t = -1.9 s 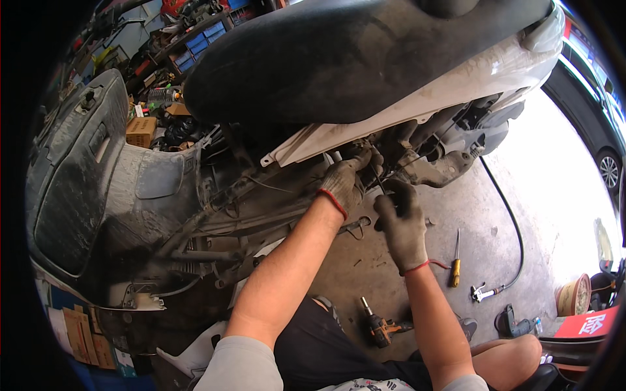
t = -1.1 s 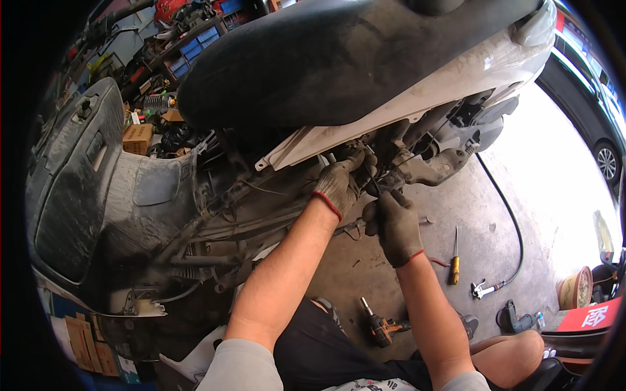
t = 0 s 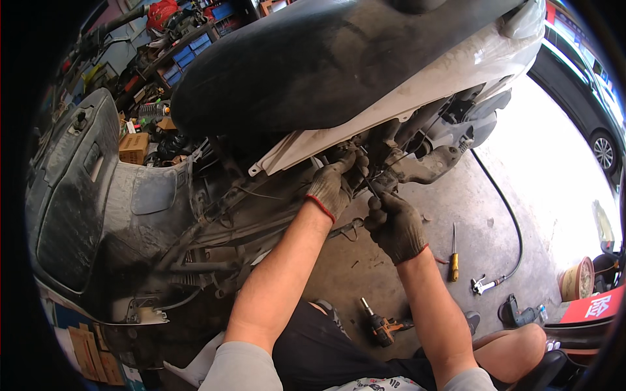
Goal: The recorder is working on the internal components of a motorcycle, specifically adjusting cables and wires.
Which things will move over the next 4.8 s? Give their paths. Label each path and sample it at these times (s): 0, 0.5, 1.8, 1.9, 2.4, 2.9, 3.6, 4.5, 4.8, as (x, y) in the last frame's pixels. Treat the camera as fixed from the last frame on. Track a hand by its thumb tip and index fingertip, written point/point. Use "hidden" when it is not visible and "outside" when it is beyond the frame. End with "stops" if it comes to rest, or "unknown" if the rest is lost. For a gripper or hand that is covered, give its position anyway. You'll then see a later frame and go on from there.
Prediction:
black-handled screwdriver: (375, 194) (370, 191) (361, 209) (361, 208) (362, 206) (359, 201) (360, 204) stops
left hand: (351, 151)/(355, 147) (350, 154)/(356, 147) (348, 177)/(353, 177) (347, 176)/(353, 176) (349, 175)/(353, 175) (348, 171)/(354, 173) stops
right hand: (386, 188)/(372, 186) (369, 199)/(378, 189) (365, 215)/(362, 218) (364, 215)/(363, 216) (366, 213)/(367, 213) (361, 208)/(367, 203) (365, 204)/(356, 214) (367, 203)/(375, 211) (375, 201)/(363, 212)

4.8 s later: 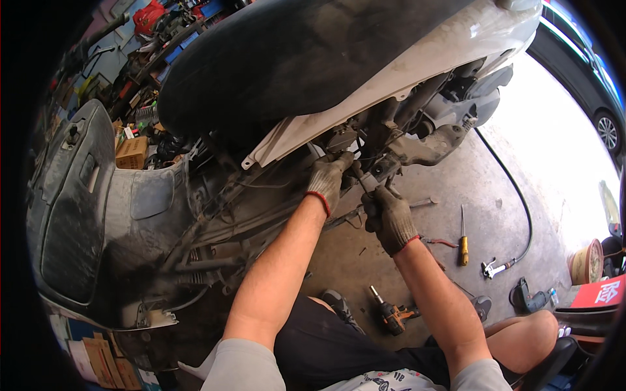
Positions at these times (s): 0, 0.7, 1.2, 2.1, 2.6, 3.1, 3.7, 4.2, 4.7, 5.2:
black-handled screwdriver: (366, 192) (372, 200) (389, 237) (424, 237) (434, 210) (396, 208) (386, 206) (392, 205) (383, 212) (385, 213)
left hand: (352, 154)/(355, 155) (358, 159)/(362, 161) (378, 221)/(377, 224) (387, 257)/(387, 254) (367, 198)/(364, 195) (351, 172)/(351, 170) (349, 183)/(351, 181) (350, 190)/(351, 186) (353, 187)/(354, 182) (354, 190)/(356, 189)
right hand: (378, 186)/(367, 198) (382, 199)/(383, 201) (390, 246)/(389, 247) (422, 240)/(419, 242) (434, 216)/(428, 215) (406, 218)/(404, 213) (396, 212)/(394, 208) (405, 212)/(403, 209) (393, 219)/(388, 218) (398, 218)/(393, 216)

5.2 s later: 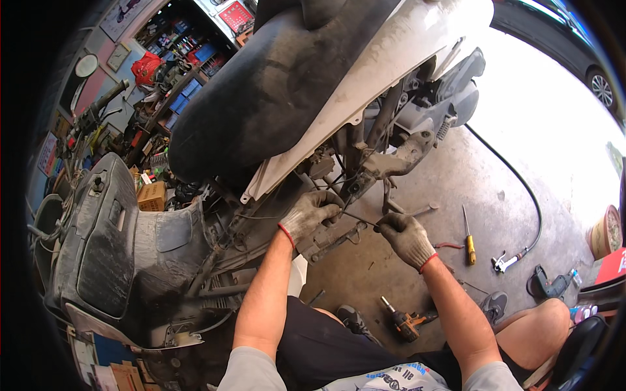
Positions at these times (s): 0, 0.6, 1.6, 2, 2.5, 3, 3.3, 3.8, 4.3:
black-handled screwdriver: (373, 225) (368, 226) (365, 195) (362, 197) (362, 191) (369, 195) (365, 196) (361, 196) (359, 197)
left hand: (340, 209)/(342, 208) (338, 203)/(341, 201) (344, 170)/(348, 170) (341, 168)/(347, 170) (349, 172)/(354, 174) (348, 169)/(353, 175) stops
right hand: (384, 227)/(381, 227) (375, 232)/(372, 233) (371, 199)/(374, 200) (366, 200)/(371, 202) (365, 193)/(373, 187) (370, 200)/(368, 205) (369, 201)/(374, 196) (366, 212)/(368, 196) (364, 205)/(369, 198)

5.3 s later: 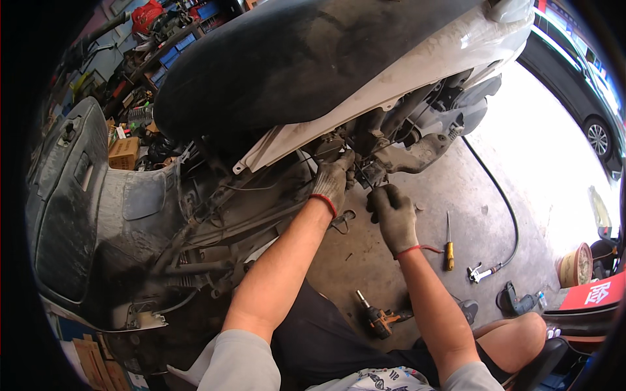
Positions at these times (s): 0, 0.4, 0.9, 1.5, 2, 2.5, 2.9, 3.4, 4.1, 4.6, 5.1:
right hand: (378, 189)/(376, 197) (375, 194)/(385, 196) (379, 190)/(371, 199) (371, 195)/(364, 205) (372, 192)/(375, 200) (387, 184)/(372, 195) (383, 186)/(367, 198) (378, 189)/(375, 195) (379, 185)/(367, 199) (375, 187)/(362, 199) (373, 189)/(381, 196)

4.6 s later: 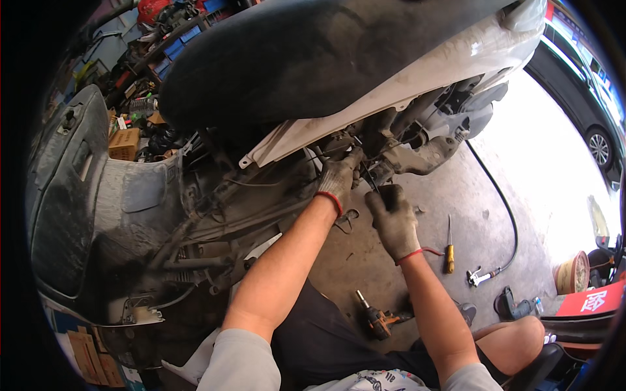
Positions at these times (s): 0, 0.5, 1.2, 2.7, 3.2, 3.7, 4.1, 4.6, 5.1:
black-handled screwdriver: (376, 190) (375, 188) (377, 190) (362, 202) (355, 222) (379, 245) (393, 241) (407, 240) (408, 238)
left hand: (360, 148)/(362, 157) (359, 148)/(363, 156) (360, 148)/(364, 157) (346, 160)/(351, 169) (357, 188)/(357, 195) (336, 183)/(335, 187) (336, 183)/(334, 183) (361, 259)/(363, 253) (354, 253)/(351, 252)
right hand: (382, 187)/(369, 199) (380, 189)/(387, 197) (387, 186)/(371, 194) (372, 201)/(369, 209) (356, 229)/(355, 233) (375, 252)/(371, 255) (390, 249)/(385, 246) (403, 244)/(398, 244) (404, 245)/(398, 245)

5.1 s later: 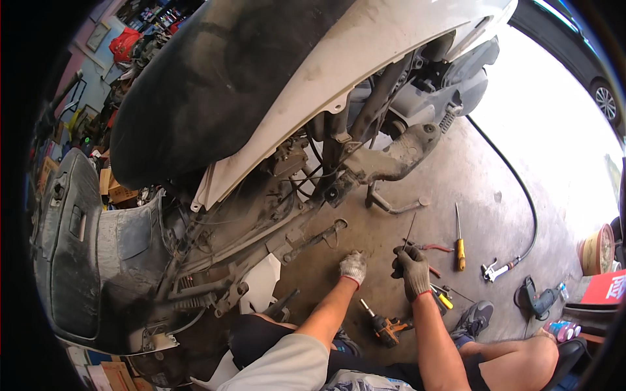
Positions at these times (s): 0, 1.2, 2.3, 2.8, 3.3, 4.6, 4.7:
black-handled screwdriver: (406, 242) (388, 240) (327, 233) (321, 223) (312, 218) (320, 226) (316, 231)
left hand: (359, 257)/(357, 256) (293, 193)/(296, 195) (293, 185)/(301, 186) (290, 180)/(299, 180) (292, 188)/(301, 193) (299, 187)/(306, 194) (299, 189)/(306, 196)
right hand: (401, 251)/(396, 251) (387, 249)/(381, 247) (327, 243)/(325, 246) (325, 231)/(328, 230) (316, 224)/(320, 218) (325, 232)/(318, 225) (317, 238)/(321, 220)

